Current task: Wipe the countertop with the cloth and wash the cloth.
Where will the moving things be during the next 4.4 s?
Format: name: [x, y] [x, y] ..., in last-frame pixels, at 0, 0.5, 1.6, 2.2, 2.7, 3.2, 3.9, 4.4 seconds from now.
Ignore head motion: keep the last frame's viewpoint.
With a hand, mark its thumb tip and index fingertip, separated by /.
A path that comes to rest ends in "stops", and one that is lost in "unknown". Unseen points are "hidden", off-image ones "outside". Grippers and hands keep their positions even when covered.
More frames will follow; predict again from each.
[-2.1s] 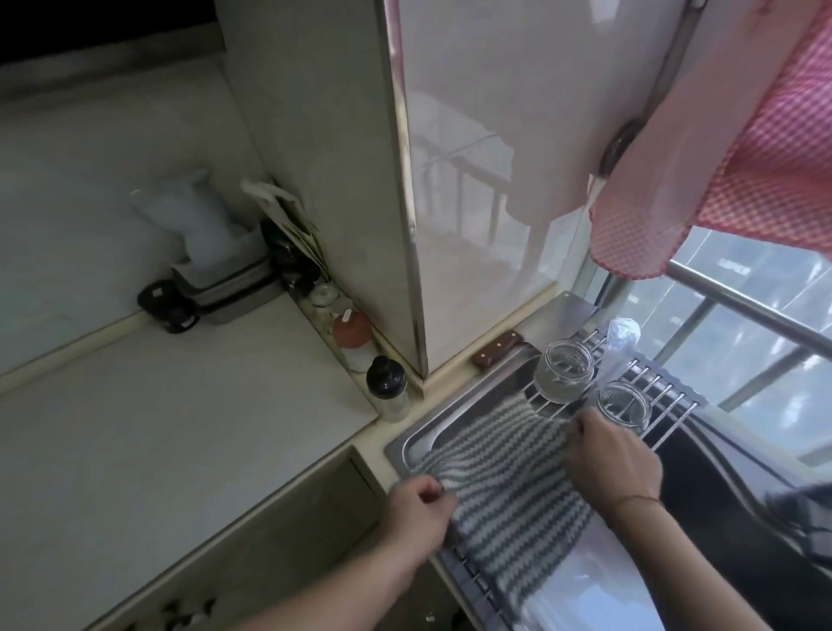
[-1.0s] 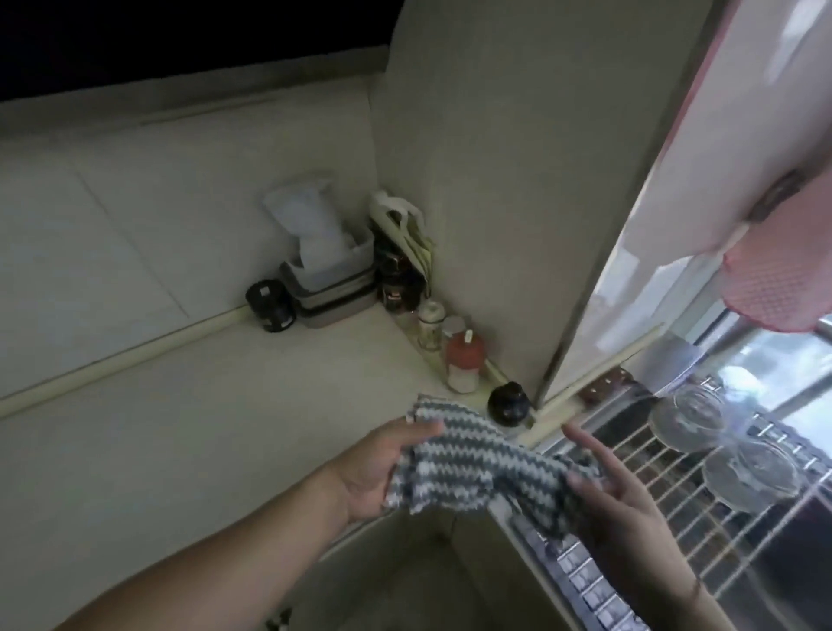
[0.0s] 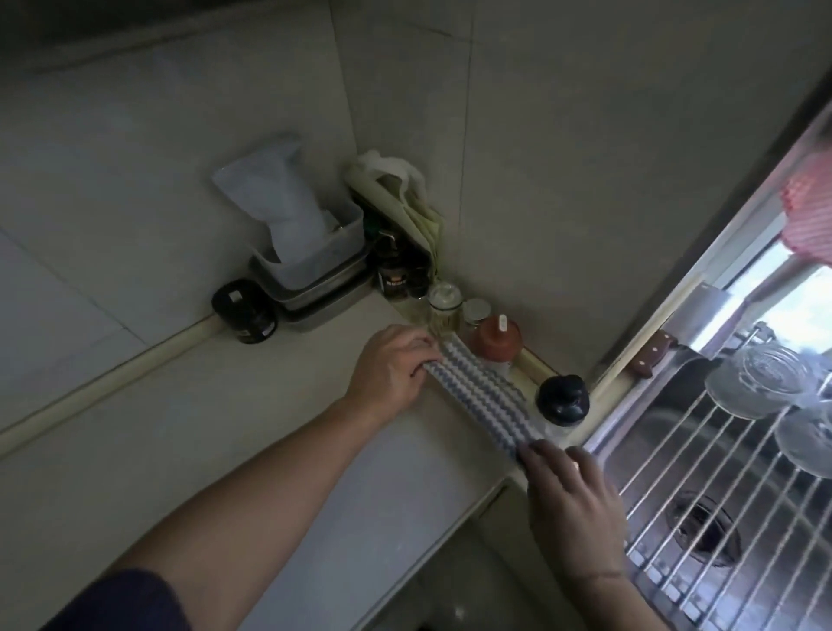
gray and white striped cloth: [485, 394] [467, 427] [332, 568] [271, 621] outside outside outside outside
left hand: [421, 372]/[436, 363] [404, 408]/[419, 399] [263, 513]/[281, 511] [203, 554]/[224, 549] [152, 593]/[179, 580] outside outside outside
right hand: [542, 474]/[530, 450] [499, 479]/[492, 467] outside/[345, 621] outside outside outside outside outside

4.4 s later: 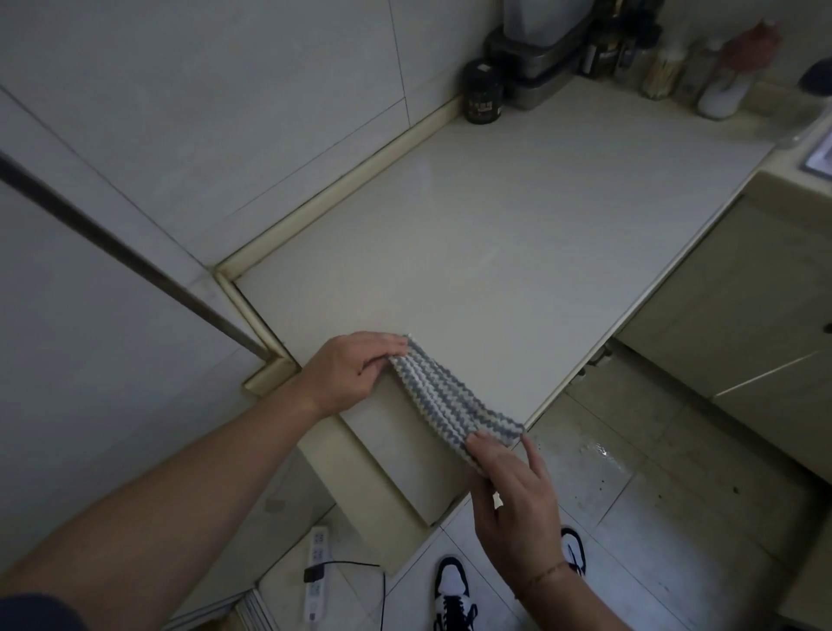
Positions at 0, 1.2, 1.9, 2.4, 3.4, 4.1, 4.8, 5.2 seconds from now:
gray and white striped cloth: [450, 405] [455, 367] outside outside outside outside outside outside
left hand: [387, 357]/[405, 350] [414, 347]/[424, 342] outside outside outside outside outside outside
right hand: [477, 469]/[463, 443] [485, 369]/[481, 371] outside outside outside outside outside outside

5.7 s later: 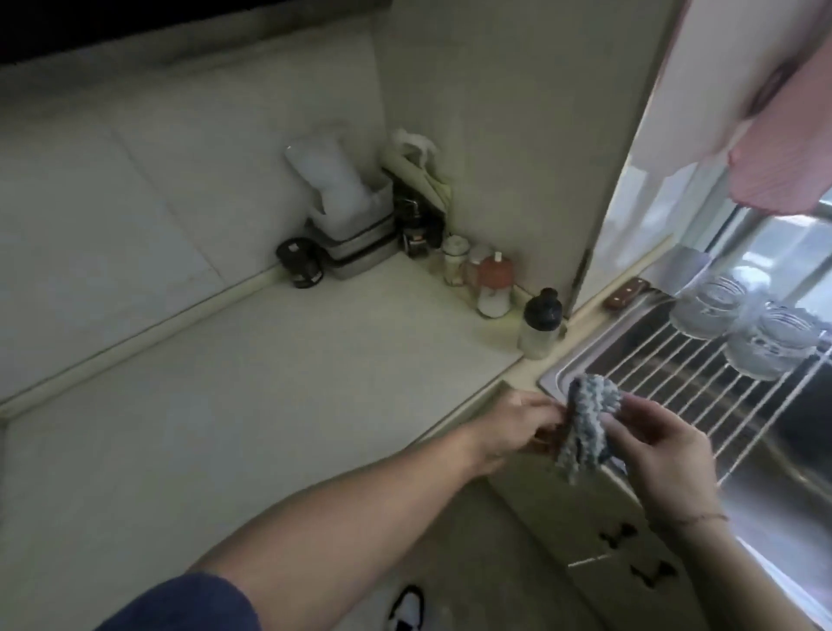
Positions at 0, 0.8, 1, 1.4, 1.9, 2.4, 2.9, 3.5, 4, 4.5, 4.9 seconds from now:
gray and white striped cloth: [588, 423] [428, 390] [436, 405] [462, 343] [468, 329] [432, 366] [350, 434] [243, 502] [142, 570] [62, 616] outside
left hand: [566, 418]/[576, 422] [415, 359]/[435, 331] [396, 394]/[425, 372] [440, 313]/[426, 315] [444, 327]/[462, 312] [411, 349]/[423, 336] [321, 409]/[346, 398] [201, 472]/[246, 462] [98, 531]/[152, 519] [46, 573]/[84, 561] [1, 610]/[28, 604]
right hand: [595, 422]/[605, 398] [446, 401]/[449, 388] [470, 422]/[470, 414] [495, 354]/[498, 363] [467, 371]/[480, 349] [429, 407]/[441, 394] [350, 488]/[356, 473] [243, 554]/[248, 547] [137, 625]/[149, 613] outside outside

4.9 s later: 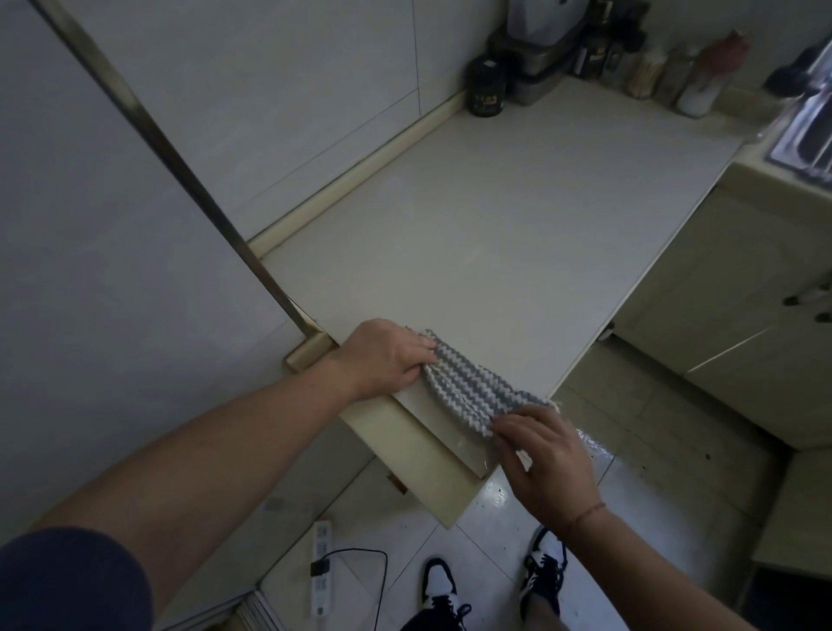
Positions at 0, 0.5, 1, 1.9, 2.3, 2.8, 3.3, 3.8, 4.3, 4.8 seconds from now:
gray and white striped cloth: [473, 392] [445, 420] [436, 430] [402, 440] [441, 488] [806, 473] outside outside outside outside
left hand: [417, 371]/[432, 367] [390, 397]/[416, 377] [400, 422]/[411, 412] [382, 465]/[391, 426] [406, 481]/[429, 469] [736, 530]/[732, 416] outside outside outside outside
right hand: [499, 434]/[491, 428] [474, 458]/[463, 426] [464, 467]/[452, 449] [445, 506]/[425, 473] [500, 515]/[475, 516] [817, 442]/[785, 427] outside outside outside outside

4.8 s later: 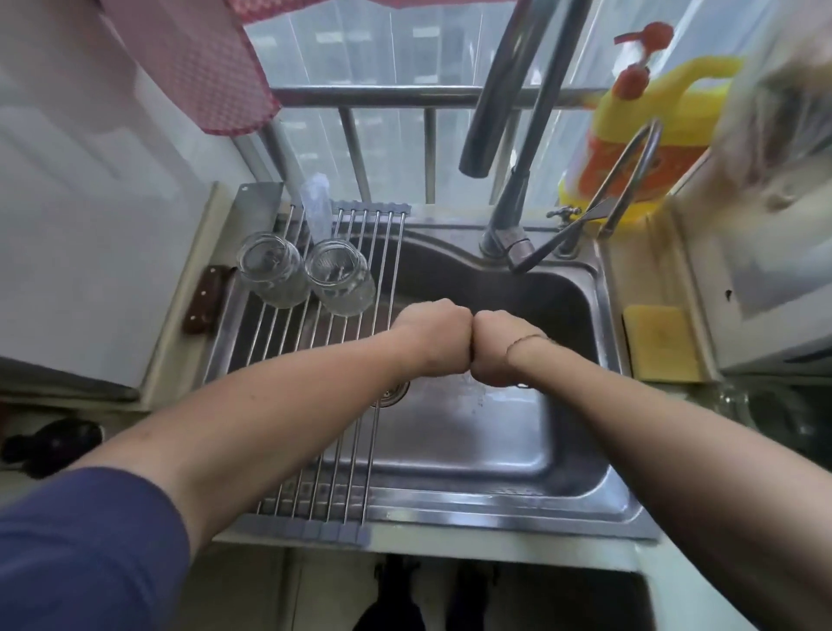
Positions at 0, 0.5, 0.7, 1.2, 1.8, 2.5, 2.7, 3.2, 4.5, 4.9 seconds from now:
gray and white striped cloth: [479, 399] [491, 357] [478, 340] [491, 387] [444, 387] [379, 386] [327, 381] outside hidden hidden
left hand: [460, 346]/[458, 349] [486, 370]/[499, 337] [478, 326]/[457, 337] [482, 370]/[484, 391] [477, 305]/[464, 354] [373, 360]/[381, 360] [299, 315]/[316, 345] outside unknown
right hand: [482, 355]/[477, 357] [495, 381]/[502, 364] [487, 347]/[492, 331] [454, 393]/[496, 353] [494, 331]/[472, 362] [412, 385]/[416, 380] [375, 359]/[356, 351] outside/[16, 512] unknown

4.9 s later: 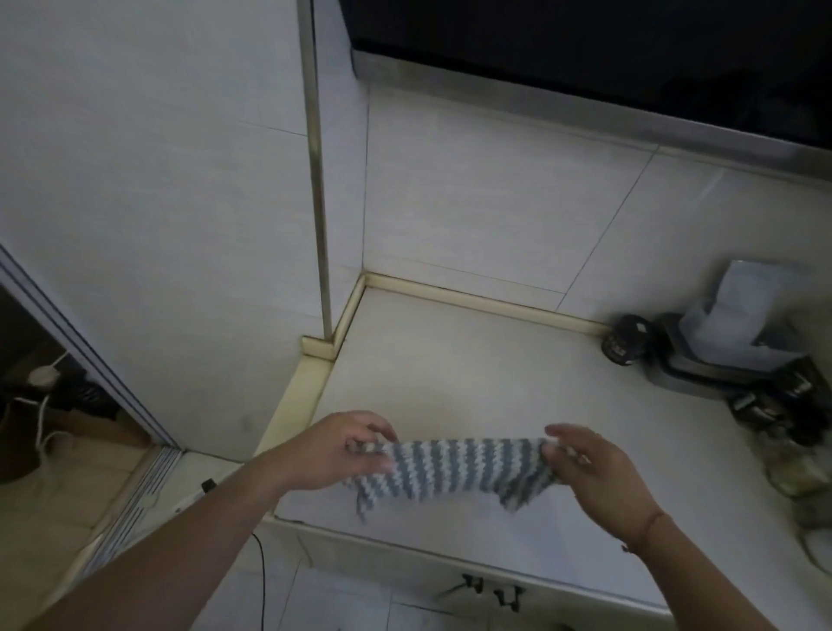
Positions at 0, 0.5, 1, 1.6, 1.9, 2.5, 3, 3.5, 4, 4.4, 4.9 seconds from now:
gray and white striped cloth: [452, 470] [386, 477] [366, 472] [372, 384] [395, 310] [383, 342] [355, 491] [459, 410] [469, 310] [471, 353] [475, 513]
left hand: [397, 462]/[380, 470] [386, 420]/[401, 448] [348, 526]/[348, 485] [362, 416]/[358, 396] [383, 324]/[388, 300] [371, 367]/[376, 343] [354, 527]/[338, 519] [450, 453]/[438, 436] [465, 320]/[462, 303] [471, 374]/[465, 362] [472, 582]/[452, 543]
right hand: [532, 449]/[547, 464] [408, 457]/[396, 443] [362, 517]/[366, 495] [376, 407]/[370, 391] [397, 328]/[393, 313] [386, 367]/[381, 348] [366, 568]/[365, 550] [469, 446]/[456, 431] [474, 324]/[465, 314] [476, 373]/[465, 359] [499, 559]/[475, 543]

